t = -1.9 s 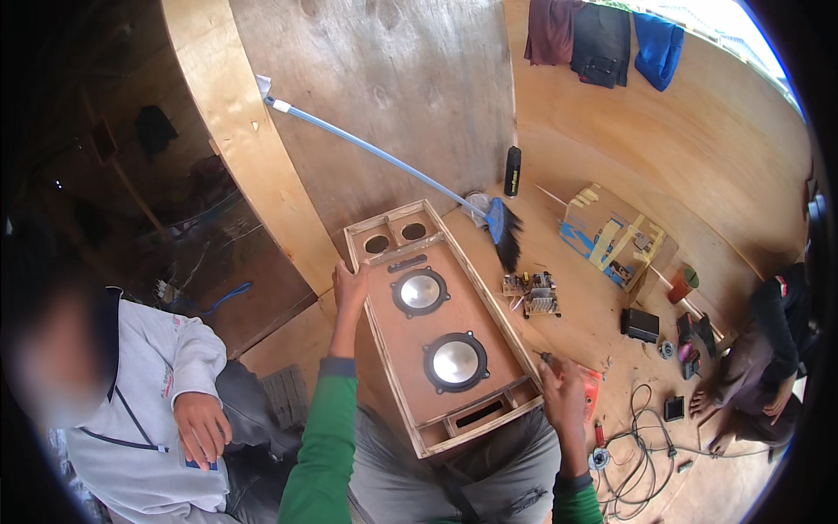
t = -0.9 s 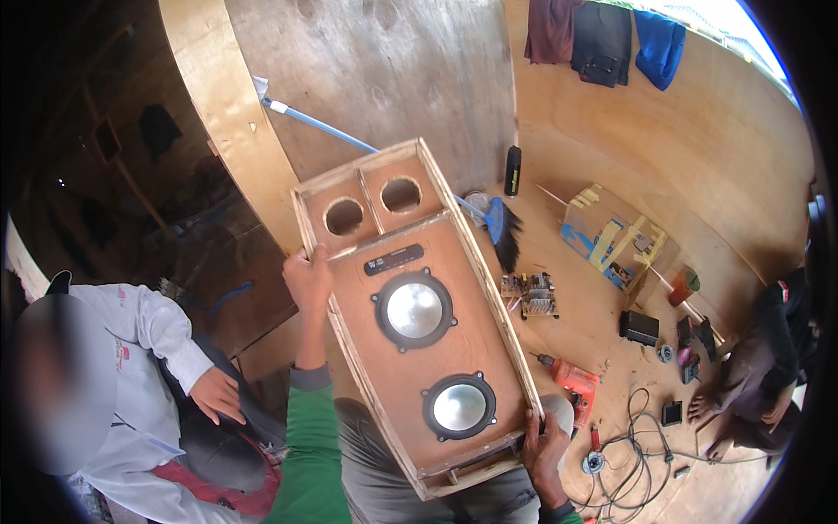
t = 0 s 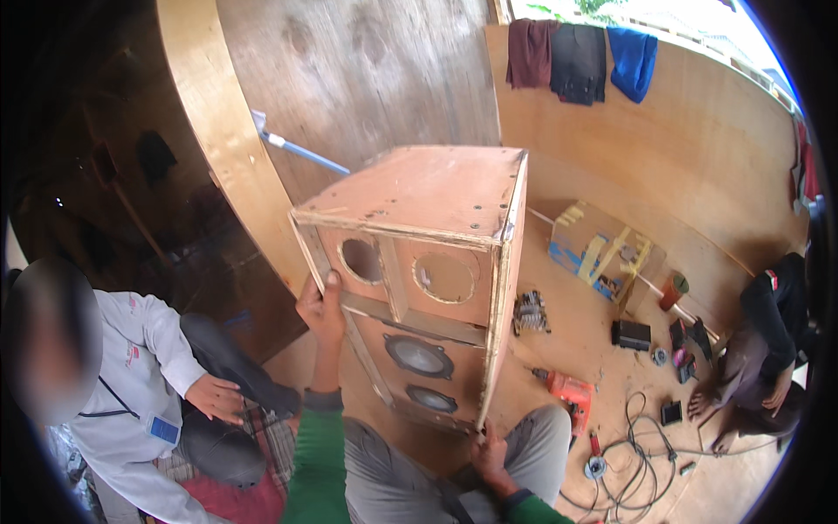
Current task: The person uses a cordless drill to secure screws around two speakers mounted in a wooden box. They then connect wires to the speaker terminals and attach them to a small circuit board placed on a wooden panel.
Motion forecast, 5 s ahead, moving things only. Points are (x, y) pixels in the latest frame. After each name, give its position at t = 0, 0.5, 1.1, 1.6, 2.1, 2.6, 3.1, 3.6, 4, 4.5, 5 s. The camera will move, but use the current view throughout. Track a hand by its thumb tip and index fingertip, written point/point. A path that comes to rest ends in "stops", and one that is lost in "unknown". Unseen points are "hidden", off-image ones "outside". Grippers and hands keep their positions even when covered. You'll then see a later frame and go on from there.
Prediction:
wooden speaker box: (419, 275) (400, 282) (398, 282) (368, 281) (378, 284) stops
tangled thin red and black wire: hidden hidden (483, 328) (483, 328) (483, 328) (483, 328) (483, 328) (497, 335) (516, 354) (511, 376) (503, 372)
left hand: (330, 275)/(334, 269) (295, 272)/(302, 260) (239, 237)/(253, 228) (215, 245)/(232, 232) (294, 410)/(293, 393) (341, 422)/(359, 416) (488, 380)/(485, 370) (501, 357)/(497, 354) (508, 409)/(511, 405) (499, 410)/(500, 407) (500, 414)/(500, 417)
right hand: (467, 435)/(483, 419) (495, 382)/(521, 357) (419, 410)/(434, 408) (396, 424)/(405, 413) (464, 504)/(469, 487) (557, 498)/(566, 487) (551, 508)/(565, 496) (548, 522)/(565, 513) (573, 501)/(583, 496) (510, 400)/(504, 402) (510, 407)/(504, 409)

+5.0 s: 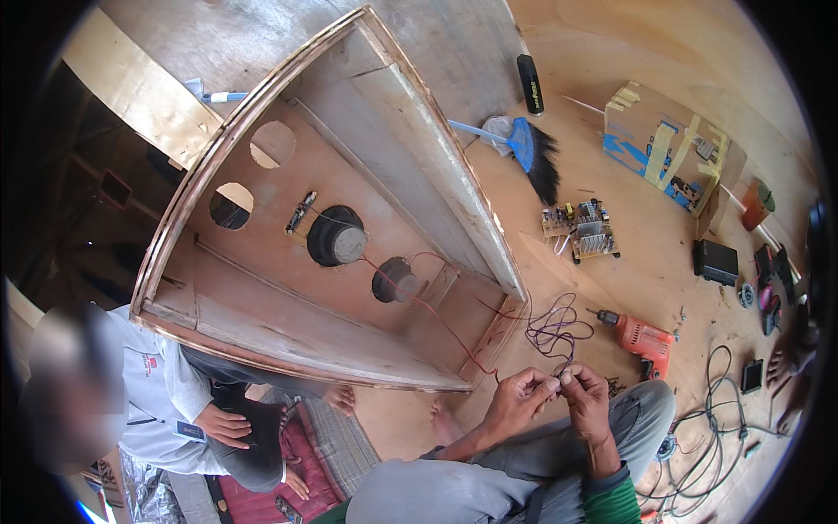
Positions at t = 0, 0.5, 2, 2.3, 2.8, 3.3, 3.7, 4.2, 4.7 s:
tangled thin red and black wire: (555, 330) (560, 336) (554, 341) (564, 362) (567, 335) (579, 329) (580, 330) (587, 337) (582, 341)
left hand: (553, 385)/(553, 387) (544, 385)/(545, 383) (554, 390)/(560, 380) (552, 367)/(553, 360) (531, 364)/(528, 368) (537, 377)/(549, 368) (530, 376)/(537, 367) (537, 383)/(546, 376) (522, 364)/(518, 360)
right hand: (566, 376)/(558, 377) (556, 378)/(554, 381) (581, 372)/(576, 370) (616, 372)/(613, 367) (546, 376)/(543, 363) (586, 364)/(573, 372) (560, 386)/(560, 368) (542, 412)/(536, 407) (536, 387)/(541, 359)

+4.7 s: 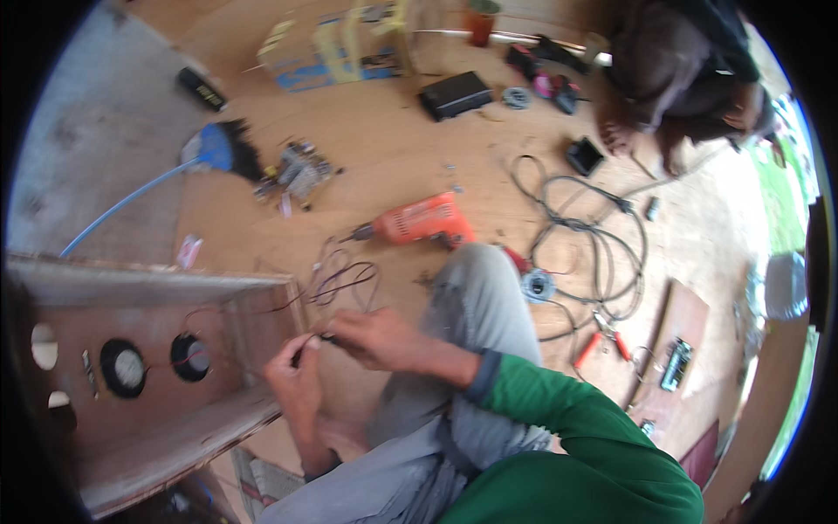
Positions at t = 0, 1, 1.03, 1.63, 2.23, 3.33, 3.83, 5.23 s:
tangled thin red and black wire: (340, 280) (333, 296) (332, 296) (329, 292) (321, 296) (314, 301) (316, 298) (326, 298)
left hand: (313, 342)/(312, 340) (314, 345)/(321, 346) (312, 345)/(320, 346) (335, 348)/(335, 334) (337, 352)/(332, 341) (324, 352)/(323, 342) (316, 348)/(316, 344) (330, 367)/(323, 364)
right hand: (345, 349)/(323, 325) (342, 332)/(347, 318) (339, 346)/(343, 329) (377, 289)/(381, 302) (394, 274)/(393, 286) (339, 348)/(335, 339) (340, 349)/(338, 343) (360, 336)/(361, 333)

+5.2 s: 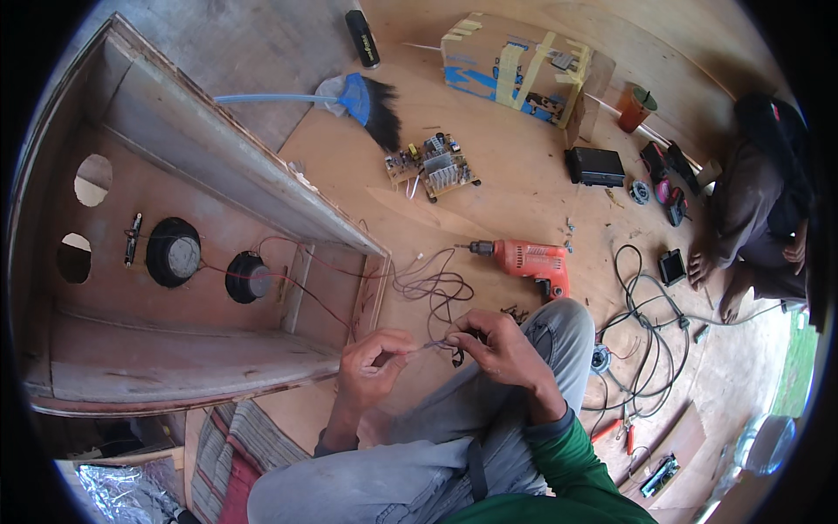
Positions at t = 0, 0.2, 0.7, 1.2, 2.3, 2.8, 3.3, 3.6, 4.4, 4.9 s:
left hand: (410, 354)/(407, 349) (414, 350)/(414, 344) (403, 342)/(410, 335) (413, 355)/(415, 344) (416, 349)/(412, 353) (406, 340)/(402, 343) (414, 346)/(417, 336) (419, 350)/(421, 338) (407, 337)/(408, 333) (415, 344)/(412, 336)
right hand: (454, 338)/(453, 336) (458, 327)/(453, 323) (429, 355)/(426, 345) (431, 353)/(427, 356) (430, 348)/(428, 346) (418, 364)/(425, 361) (438, 344)/(438, 337) (432, 348)/(432, 341) (419, 346)/(416, 345) (435, 340)/(434, 335)

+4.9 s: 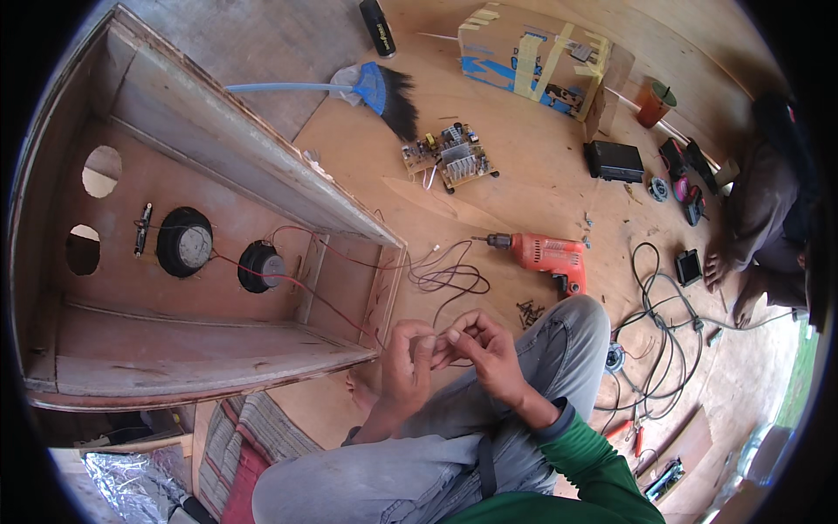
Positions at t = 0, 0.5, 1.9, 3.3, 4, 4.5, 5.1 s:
tangled thin red and black wire: (452, 282) (449, 278) (474, 300) (455, 285) stops
wooden panel with circuit boards: (670, 465) (670, 465) (670, 465) (670, 465) (670, 465) (670, 465) (628, 482)
left hand: (429, 337)/(427, 329) (424, 335)/(425, 332) (331, 338)/(329, 321) unknown
right hand: (450, 334)/(450, 329) (439, 342)/(441, 338) (541, 274)/(544, 270) (608, 403)/(618, 390) (567, 424)/(567, 420) (628, 468)/(626, 468) (642, 508)/(629, 517)

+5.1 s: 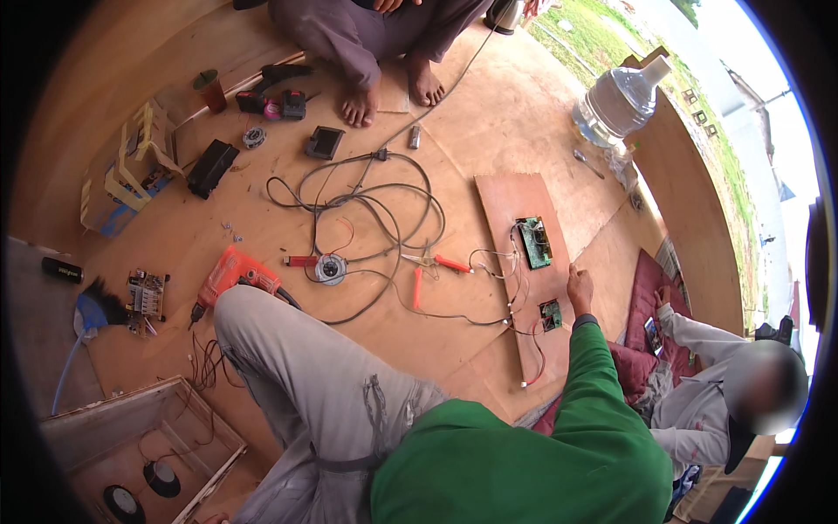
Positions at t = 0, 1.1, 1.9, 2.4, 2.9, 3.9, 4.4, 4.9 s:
wooden panel with circuit boards: (528, 272) (461, 197) (204, 342) (205, 355) (230, 363) (251, 364) (235, 402) (166, 477)
left hand: (227, 523)/(228, 516) (270, 471)/(266, 456) (296, 428)/(280, 422) (231, 465)/(237, 453) (191, 462)/(197, 453) (203, 479)/(213, 473) (227, 470)/(232, 464) (240, 462)/(244, 453)
right hand: (569, 265)/(575, 279) (552, 163)/(556, 205) (234, 238)/(275, 255) (217, 255)/(255, 261) (247, 271)/(277, 277) (262, 272)/(294, 273) (258, 315)/(280, 312) (225, 365)/(227, 347)

